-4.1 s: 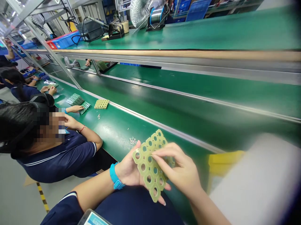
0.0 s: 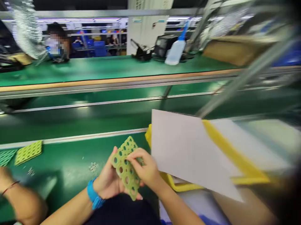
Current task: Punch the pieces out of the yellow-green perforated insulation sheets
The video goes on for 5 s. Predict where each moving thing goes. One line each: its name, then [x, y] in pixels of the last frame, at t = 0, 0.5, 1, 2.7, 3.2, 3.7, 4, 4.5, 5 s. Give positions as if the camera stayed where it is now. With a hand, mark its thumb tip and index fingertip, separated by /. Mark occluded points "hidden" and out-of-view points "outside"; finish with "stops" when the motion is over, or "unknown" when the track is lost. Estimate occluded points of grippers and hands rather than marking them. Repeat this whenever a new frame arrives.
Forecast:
yellow-green perforated insulation sheet: [127, 166] [126, 165] [124, 162] hidden hidden hidden [55, 188] [44, 205] [59, 189]
left hand: [116, 150]/[140, 165] [113, 146]/[139, 161] [111, 145]/[138, 157] unknown
right hand: [131, 158]/[131, 159] [129, 154]/[136, 159] [128, 154]/[136, 161] [144, 149]/[143, 144] unknown

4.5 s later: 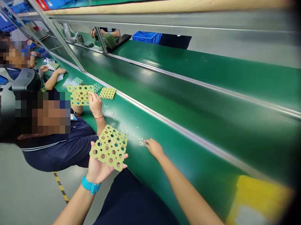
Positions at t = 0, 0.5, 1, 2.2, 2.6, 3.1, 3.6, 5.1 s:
yellow-green perforated insulation sheet: [110, 147] [122, 147] [170, 167] [181, 194] [182, 196] [182, 194] [181, 195] [168, 187]
left hand: [95, 143]/[114, 137] [107, 140]/[128, 137] [146, 143]/[191, 164] [157, 153]/[215, 198] [156, 153]/[216, 197] [158, 154]/[215, 195] [159, 155]/[215, 200] [147, 149]/[200, 192]
right hand: [145, 145]/[145, 144] [159, 142]/[155, 139] [220, 186]/[211, 178] [213, 214]/[201, 215] [204, 209]/[204, 206] [206, 213]/[204, 214] [202, 211]/[205, 219] [194, 206]/outside

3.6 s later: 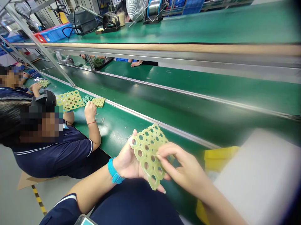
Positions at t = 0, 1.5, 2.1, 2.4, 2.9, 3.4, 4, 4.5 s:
yellow-green perforated insulation sheet: [150, 154] [142, 151] [143, 153] [144, 153] [144, 153] [144, 153] [124, 139] [97, 143]
left hand: [136, 133]/[167, 149] [128, 131]/[159, 147] [128, 132]/[161, 147] [129, 132]/[161, 149] [129, 132]/[163, 150] [129, 132]/[159, 147] [110, 129]/[131, 132] [88, 139]/[100, 133]
right hand: [161, 158]/[161, 160] [155, 155]/[158, 160] [154, 158]/[158, 162] [156, 158]/[161, 164] [156, 158]/[162, 163] [154, 156]/[158, 164] [146, 135]/[147, 133] [134, 143]/[135, 142]

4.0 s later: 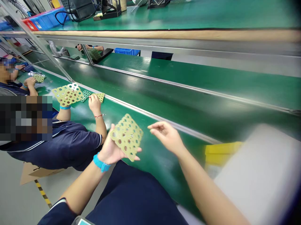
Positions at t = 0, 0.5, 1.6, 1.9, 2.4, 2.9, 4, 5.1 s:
yellow-green perforated insulation sheet: [127, 136] [99, 141] [131, 137] [155, 142] [161, 142] [161, 145] [159, 144] [155, 143]
left hand: [113, 126]/[135, 129] [89, 137]/[102, 131] [121, 125]/[136, 126] [136, 121]/[171, 136] [143, 122]/[182, 139] [142, 123]/[180, 138] [139, 123]/[176, 137] [137, 124]/[169, 135]
right hand: [150, 132]/[150, 130] [135, 138]/[136, 137] [194, 136]/[191, 129] [215, 153]/[218, 142] [195, 153]/[192, 154] [181, 160]/[179, 154] [179, 162]/[178, 166] [174, 159]/[171, 165]

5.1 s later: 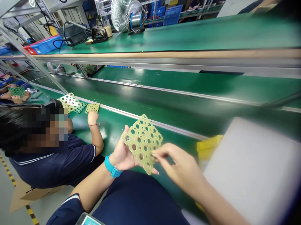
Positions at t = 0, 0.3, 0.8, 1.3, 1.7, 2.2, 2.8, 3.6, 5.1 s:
yellow-green perforated insulation sheet: [143, 142] [137, 140] [96, 137] [97, 144] [103, 141] [117, 141] [146, 145] [153, 163] [154, 163]
left hand: [127, 127]/[154, 133] [122, 128]/[147, 131] [81, 136]/[100, 130] [82, 141]/[100, 135] [89, 137]/[106, 133] [103, 134]/[121, 133] [132, 130]/[160, 141] [142, 139]/[171, 158] [143, 140]/[165, 162]
right hand: [160, 154]/[157, 159] [152, 149]/[151, 155] [131, 135]/[132, 135] [131, 142]/[132, 141] [136, 139]/[137, 140] [146, 136]/[144, 136] [172, 144]/[170, 142] [148, 148]/[146, 151] [151, 150]/[146, 151]

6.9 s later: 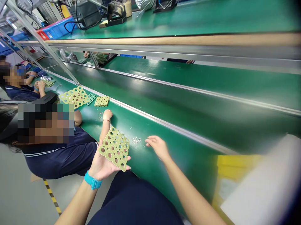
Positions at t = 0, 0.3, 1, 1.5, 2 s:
yellow-green perforated insulation sheet: [115, 148] [135, 148] [160, 163] [159, 164] [159, 166]
left hand: [103, 140]/[120, 139] [120, 136]/[144, 142] [147, 140]/[176, 161] [146, 140]/[178, 160] [146, 140]/[179, 166]
right hand: [146, 139]/[147, 139] [161, 158]/[165, 145] [162, 165]/[157, 163] [164, 165]/[158, 167] [164, 167]/[157, 171]

